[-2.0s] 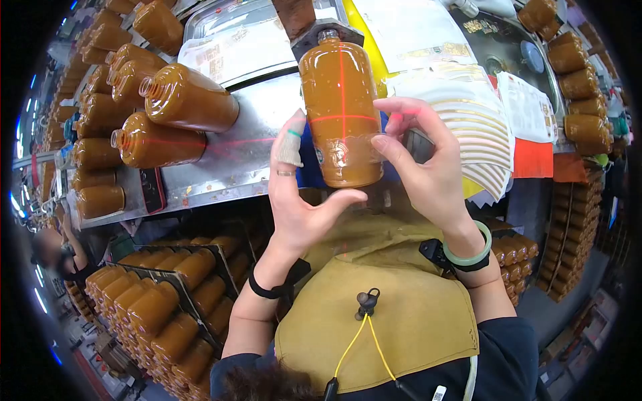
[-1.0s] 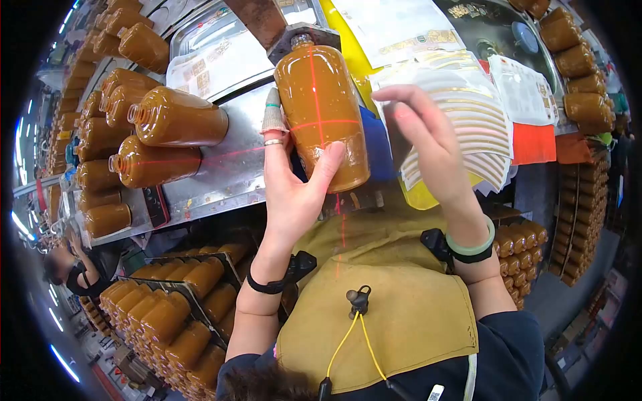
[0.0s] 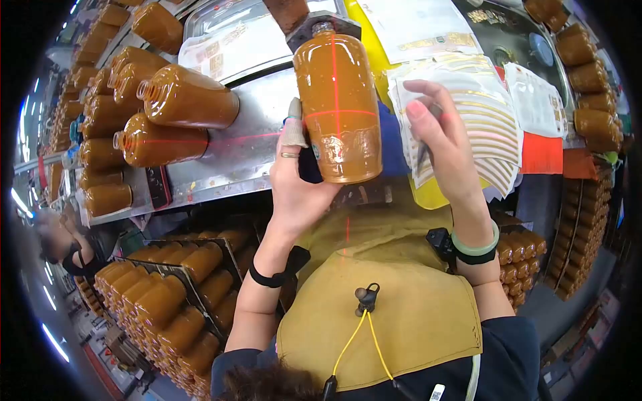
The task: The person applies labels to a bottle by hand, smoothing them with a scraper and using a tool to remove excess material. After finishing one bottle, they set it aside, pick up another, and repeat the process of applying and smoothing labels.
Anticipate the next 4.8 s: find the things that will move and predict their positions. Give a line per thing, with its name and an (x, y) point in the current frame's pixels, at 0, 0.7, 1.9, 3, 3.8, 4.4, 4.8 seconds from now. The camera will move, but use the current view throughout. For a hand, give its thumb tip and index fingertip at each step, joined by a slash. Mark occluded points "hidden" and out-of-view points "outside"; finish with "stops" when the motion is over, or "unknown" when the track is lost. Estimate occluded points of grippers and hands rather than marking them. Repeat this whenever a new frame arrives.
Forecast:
dark green flat scraper: (425, 125) (409, 131) (406, 135) (405, 148) (413, 140) stops
left hand: (356, 171)/(300, 105) (330, 155)/(300, 102) (342, 177)/(312, 136) (344, 173)/(305, 137) (349, 177)/(307, 135) (343, 145)/(303, 88) (343, 140)/(304, 84)
right hand: (408, 107)/(406, 90) (366, 145)/(378, 116) (363, 156)/(378, 116) (396, 131)/(395, 120) (382, 136)/(394, 123) (386, 139)/(405, 124) (383, 136)/(403, 122)

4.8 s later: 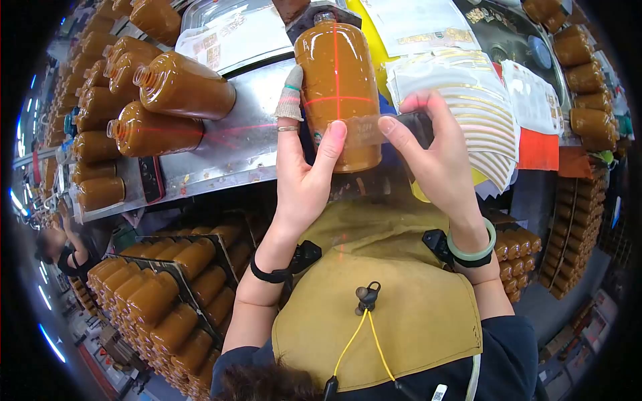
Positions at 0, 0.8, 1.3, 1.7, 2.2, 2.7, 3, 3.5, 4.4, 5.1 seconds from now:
dark green flat scraper: (415, 129) (385, 132) (406, 122) (403, 115) (405, 104) (345, 157) (333, 143) (331, 128) (401, 111) (430, 112)
clear band label with round green logo: (355, 132) (341, 136) (346, 134) (345, 131) (347, 134) (348, 133) hidden hidden (345, 134) (346, 136)
left hand: (343, 126)/(304, 71) (356, 155)/(299, 89) (348, 152)/(298, 91) (348, 139)/(303, 81) (338, 136)/(301, 87) (341, 162)/(304, 107) (351, 159)/(290, 104) (348, 161)/(294, 108) (332, 160)/(319, 138) (360, 156)/(367, 145)
right hand: (384, 124)/(403, 111) (395, 120)/(391, 100) (416, 107)/(412, 91) (411, 97)/(406, 81) (416, 97)/(418, 70) (373, 178)/(352, 168) (363, 167)/(351, 161) (351, 129)/(341, 109) (407, 102)/(414, 74) (444, 96)/(439, 81)

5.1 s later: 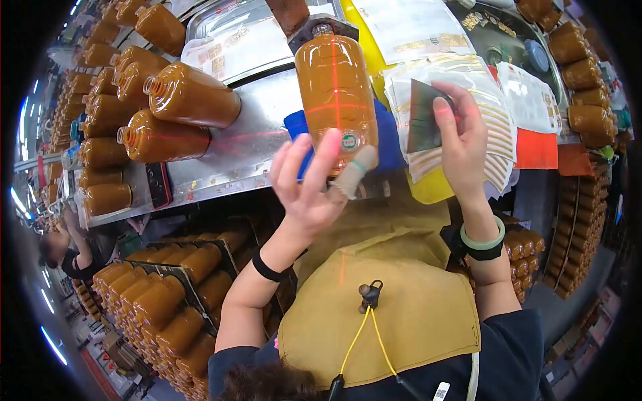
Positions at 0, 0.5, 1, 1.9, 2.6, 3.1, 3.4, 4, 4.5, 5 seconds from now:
dark green flat scraper: (425, 116) (413, 95) (339, 103) (345, 93) (336, 174) (417, 59) (357, 175) (360, 138) (366, 132) (344, 135)
left hand: (359, 160)/(366, 149) (351, 160)/(351, 138) (352, 163)/(296, 120) (344, 168)/(300, 123) (338, 165)/(297, 119) (355, 158)/(356, 122) (347, 161)/(300, 121) (345, 162)/(301, 115) (338, 164)/(310, 121) (353, 168)/(309, 120)
right hand: (438, 100)/(433, 86) (422, 91)/(420, 63) (367, 125)/(350, 112) (371, 117)/(357, 111) (363, 182)/(349, 181) (413, 68)/(414, 48) (376, 185)/(362, 194) (377, 160)/(359, 154) (386, 157)/(365, 143) (361, 139)/(350, 121)

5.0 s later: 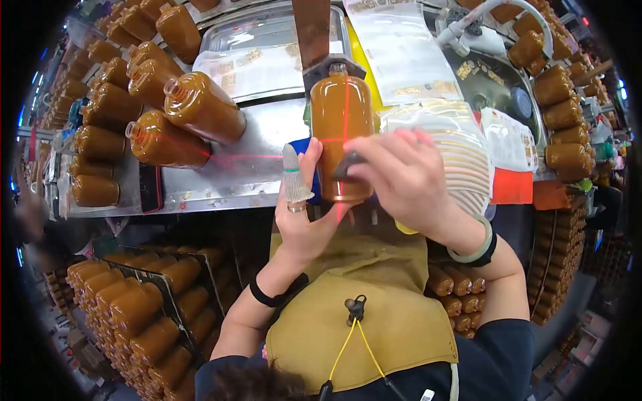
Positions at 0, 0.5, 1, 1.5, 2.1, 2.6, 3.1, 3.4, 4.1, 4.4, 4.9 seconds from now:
dark green flat scraper: (349, 165) (429, 127) hidden hidden hidden (477, 84) (388, 89) (383, 83) (396, 111) (390, 118) (391, 117)
clear label with gold characters and red seal: hidden hidden hidden (495, 121) (469, 101) (447, 94) (353, 118) (348, 115) (347, 121) (346, 125) (344, 125)
left hand: (349, 196)/(320, 149) (333, 192)/(320, 161) (353, 194)/(326, 147) (348, 193)/(323, 145) (340, 190)/(322, 145) (334, 194)/(311, 142) (352, 185)/(306, 114) (349, 139)/(324, 100) (339, 120)/(317, 90) (339, 115)/(316, 90) (331, 111)/(316, 92)
right hand: (363, 170)/(357, 155) (415, 125)/(417, 114) (513, 141)/(511, 136) (505, 123)/(507, 108) (470, 92)/(473, 91) (464, 79)/(458, 73) (360, 101)/(342, 67) (357, 81)/(344, 55) (360, 95)/(359, 81) (352, 114)/(362, 83) (353, 116)/(362, 83)

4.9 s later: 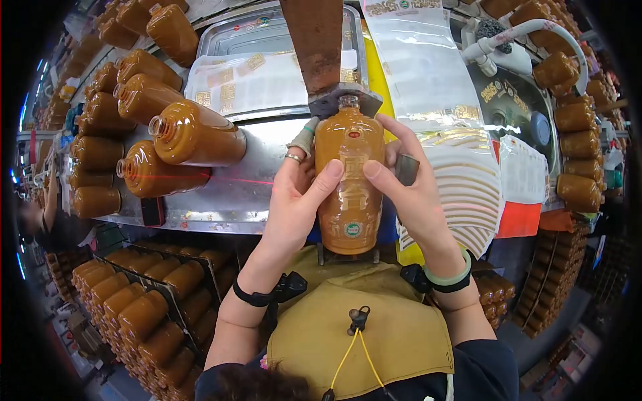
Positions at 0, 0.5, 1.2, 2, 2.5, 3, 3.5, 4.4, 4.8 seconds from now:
dark green flat scraper: (406, 169) (406, 169) (377, 98) (407, 145) (355, 226) (404, 171) (422, 149) (418, 104) (409, 98)
left hand: (338, 162)/(324, 126) (342, 165)/(322, 125) (358, 172)/(330, 132) (365, 192)/(322, 128) (294, 159)/(320, 131) (348, 185)/(330, 138) (367, 213)/(334, 139) (336, 135)/(334, 117) (341, 126)/(346, 112)
right hand: (363, 168)/(377, 120) (363, 171)/(378, 123) (401, 97)/(375, 67) (417, 138)/(404, 109) (370, 246)/(353, 246) (402, 169)/(423, 146) (426, 149)/(437, 126) (425, 104)/(427, 74) (415, 97)/(409, 68)

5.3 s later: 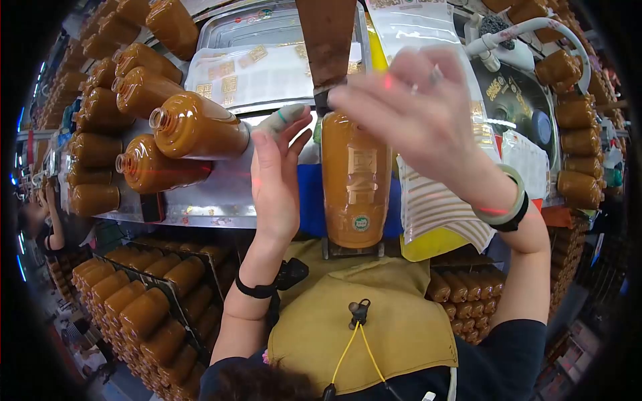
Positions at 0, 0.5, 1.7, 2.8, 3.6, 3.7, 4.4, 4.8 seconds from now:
dark green flat scraper: (327, 100) (345, 218) (419, 126) (375, 228) hidden hidden hidden (480, 138)
clear label with gold characters and red seal: (361, 167) (361, 167) (365, 167) (350, 160) hidden hidden hidden hidden
left hand: (248, 133)/(294, 106) (266, 172)/(307, 136) (359, 217)/(330, 166) (354, 237)/(319, 174) (353, 234)/(336, 183) (348, 232)/(319, 175) (366, 240)/(318, 170) (363, 233)/(324, 173)
right hand: (368, 115)/(368, 103) (376, 222)/(360, 225) (418, 131)/(427, 107) (379, 237)/(372, 233) (344, 24)/(340, 21) (338, 20)/(331, 15) (338, 19)/(343, 14) (444, 123)/(444, 115)

